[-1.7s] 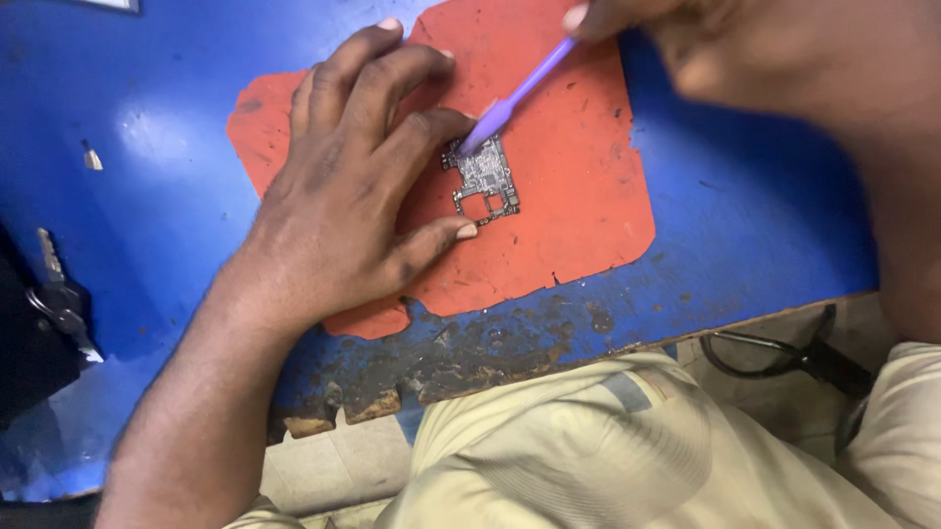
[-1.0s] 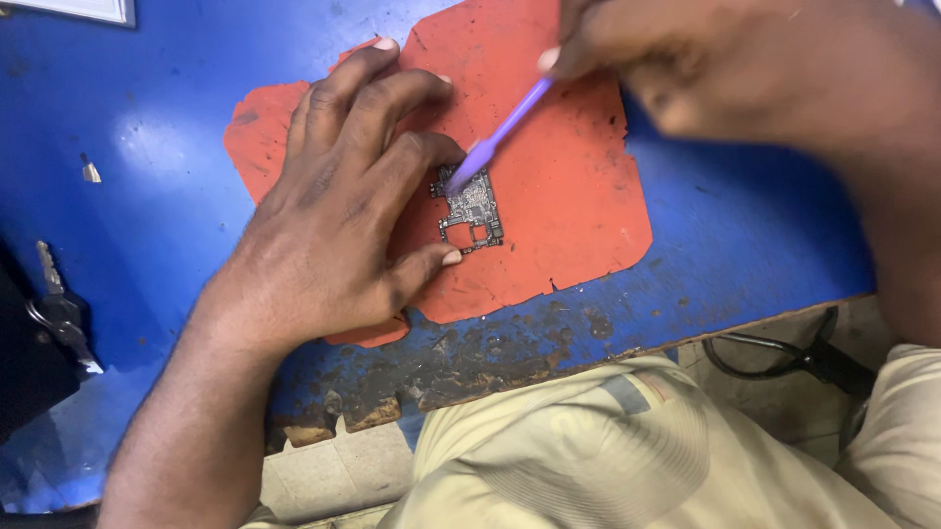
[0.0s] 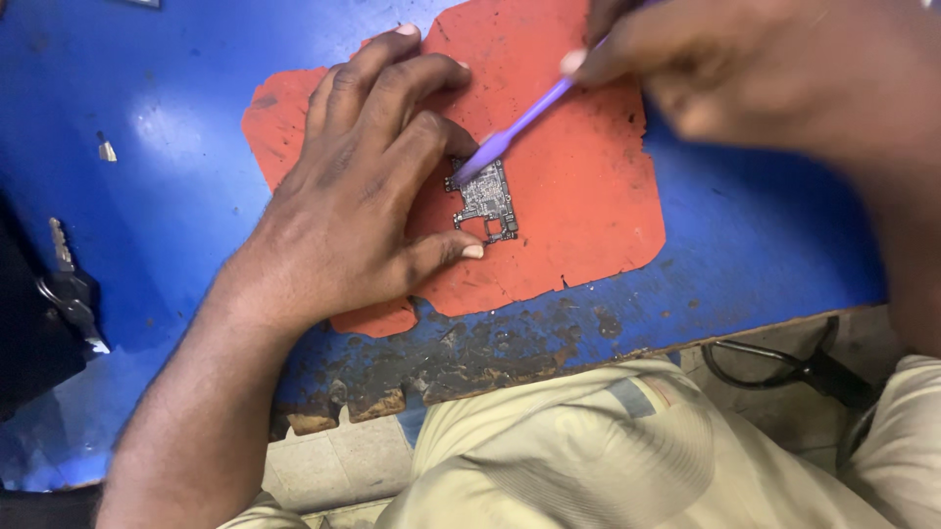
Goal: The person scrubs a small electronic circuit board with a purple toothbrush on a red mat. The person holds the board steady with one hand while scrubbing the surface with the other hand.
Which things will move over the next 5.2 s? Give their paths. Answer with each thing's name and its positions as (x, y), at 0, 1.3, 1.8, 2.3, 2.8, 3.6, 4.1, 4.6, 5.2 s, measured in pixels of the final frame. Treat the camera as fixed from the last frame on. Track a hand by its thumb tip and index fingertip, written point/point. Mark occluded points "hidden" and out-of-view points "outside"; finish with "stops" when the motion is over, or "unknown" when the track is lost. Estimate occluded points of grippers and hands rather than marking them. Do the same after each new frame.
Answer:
purple toothbrush: (531, 115) (527, 128) (548, 116) (518, 138) (544, 118) (520, 142) (545, 123) (524, 153) (518, 170)
right hand: (638, 79)/(583, 80) (663, 97)/(591, 95) (670, 89)/(603, 89) (657, 115)/(602, 103) (661, 98)/(596, 91) (655, 117)/(600, 112) (659, 84)/(592, 80) (658, 131)/(602, 126) (660, 165)/(600, 142)

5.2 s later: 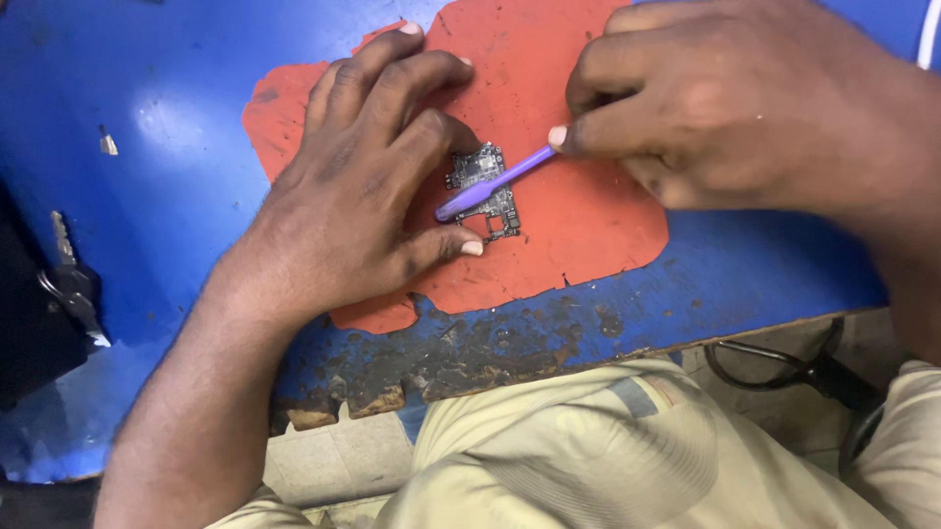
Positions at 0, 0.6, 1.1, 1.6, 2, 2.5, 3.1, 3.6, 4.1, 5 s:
purple toothbrush: (520, 168) (534, 168) (557, 150) (533, 175) (557, 156) (528, 130) (543, 117) (533, 121) (527, 125) (540, 106)
left hand: (475, 255)/(459, 145) (472, 254)/(461, 145) (473, 254)/(459, 146) (477, 267)/(463, 143) (475, 265)/(463, 141) (468, 261)/(462, 147) (465, 258)/(466, 134) (466, 260)/(473, 122) (459, 261)/(491, 145) (456, 260)/(481, 131)
right hand: (662, 165)/(603, 141) (671, 148)/(613, 143) (667, 117)/(608, 123) (666, 148)/(611, 139) (672, 132)/(608, 129) (658, 98)/(595, 91) (650, 89)/(599, 85) (647, 116)/(588, 106) (658, 110)/(592, 105) (652, 90)/(600, 89)

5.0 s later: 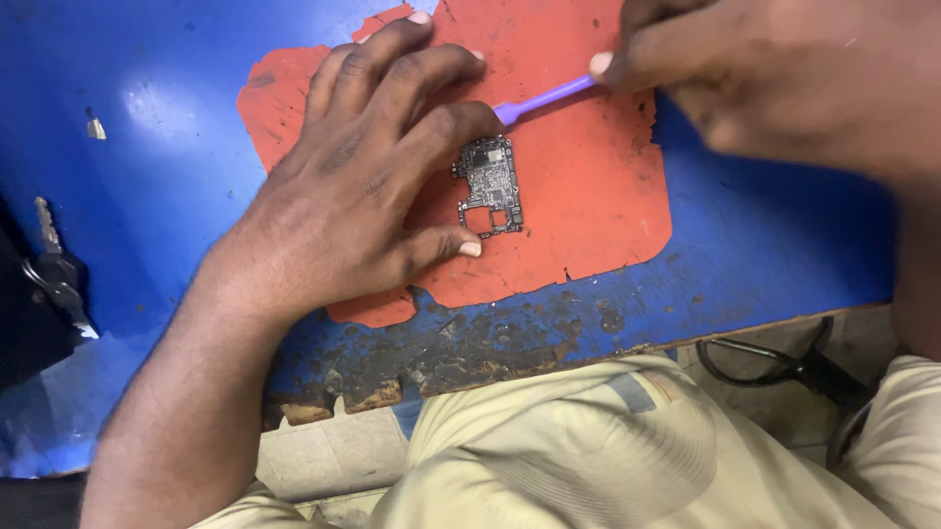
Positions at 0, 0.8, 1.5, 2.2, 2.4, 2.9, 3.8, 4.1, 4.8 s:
purple toothbrush: (545, 98) (549, 115) (538, 137) (535, 155) (563, 116) (552, 155) (559, 188) (553, 182) (538, 143)
left hand: (459, 254)/(487, 122) (474, 255)/(475, 131) (470, 254)/(473, 137) (472, 255)/(474, 140) (470, 255)/(476, 138) (477, 258)/(480, 140) (471, 257)/(476, 141) stops
right hand: (659, 83)/(607, 82) (670, 67)/(627, 70) (663, 84)/(627, 95) (662, 110)/(640, 111) (656, 81)/(628, 83) (650, 109)/(629, 105) (666, 144)/(643, 134) (662, 134)/(634, 127) (641, 97)/(618, 93)

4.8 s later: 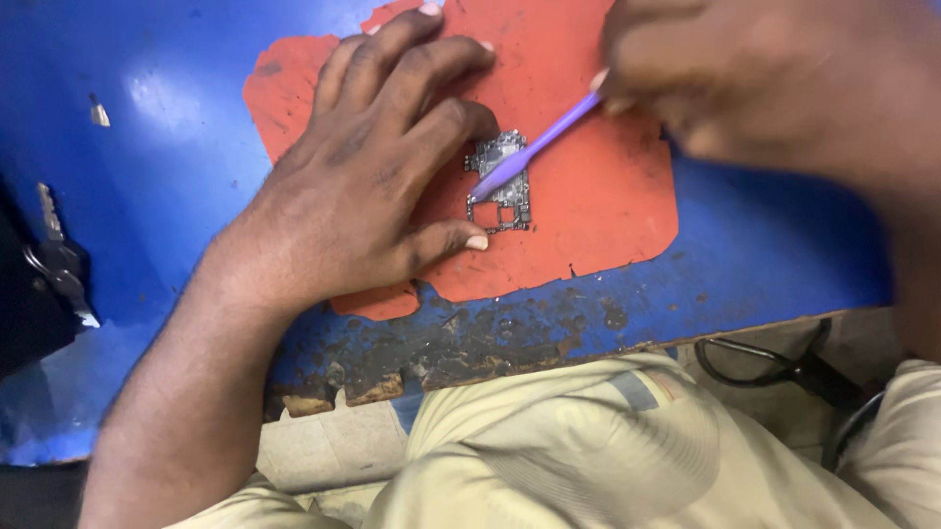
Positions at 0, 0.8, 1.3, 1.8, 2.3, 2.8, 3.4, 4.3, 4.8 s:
purple toothbrush: (547, 137) (596, 115) (603, 132) (556, 170) (587, 146) (566, 160) (587, 152) (579, 157) (570, 168)
small circuit board: (501, 182) (492, 148) (494, 148) (489, 148) (489, 143) stops
left hand: (470, 248)/(481, 132) (484, 217)/(451, 104) (469, 201)/(452, 112) (462, 194)/(452, 106) stops
right hand: (653, 92)/(630, 88) (698, 64)/(675, 76) (682, 128)/(670, 115) (651, 166)/(652, 142) (658, 156)/(657, 127) (660, 166)/(665, 142) (662, 154)/(661, 134) (657, 168)/(665, 148) (656, 166)/(662, 145)

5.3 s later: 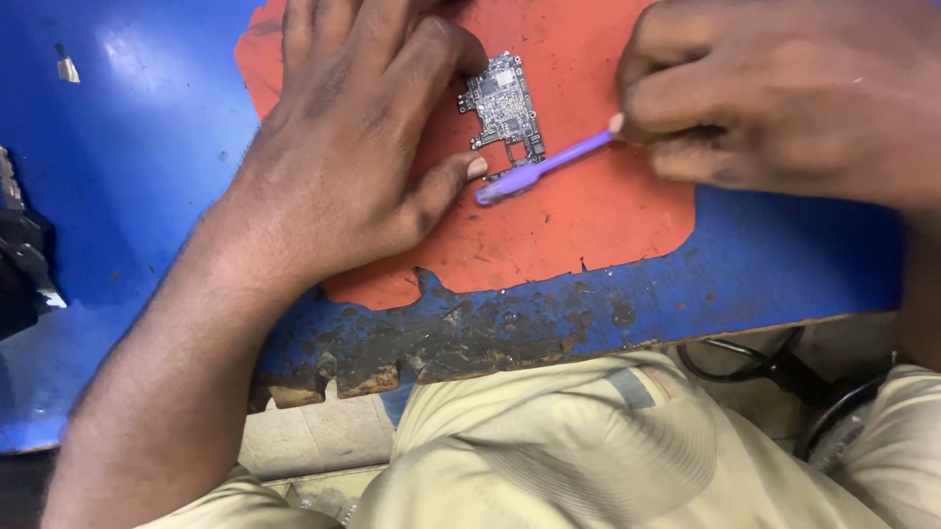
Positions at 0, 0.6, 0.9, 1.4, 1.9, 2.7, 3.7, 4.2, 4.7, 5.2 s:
purple toothbrush: (566, 156) (603, 128) (578, 141) (604, 124) hidden hidden hidden hidden (577, 117) (582, 107)
small circuit board: (503, 110) (503, 115) (501, 114) (505, 113) (498, 119) (503, 134) (500, 136) (514, 155) stops
left hand: (467, 171)/(464, 67) (468, 168)/(463, 72) (466, 167)/(456, 73) (461, 167)/(457, 71) (459, 168)/(458, 77) (471, 211)/(472, 76) (467, 202)/(470, 88) (452, 208)/(504, 103) (480, 196)/(518, 104) (467, 201)/(514, 99)
right hand: (667, 154)/(661, 129) (677, 129)/(681, 111) (681, 155)/(682, 131) (675, 140)/(685, 118) (681, 130)/(664, 100) (722, 69)/(722, 43) unknown

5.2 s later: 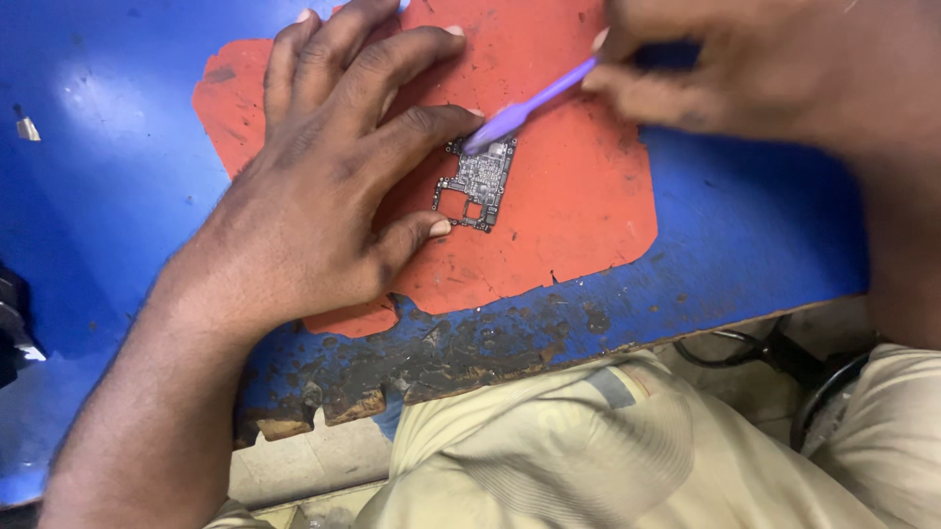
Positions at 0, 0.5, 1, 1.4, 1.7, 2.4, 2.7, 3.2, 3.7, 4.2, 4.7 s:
purple toothbrush: (538, 127) (543, 117) (513, 142) (528, 97) (530, 93) (516, 115) (518, 116) (540, 95) (521, 138) (559, 96) (540, 158)

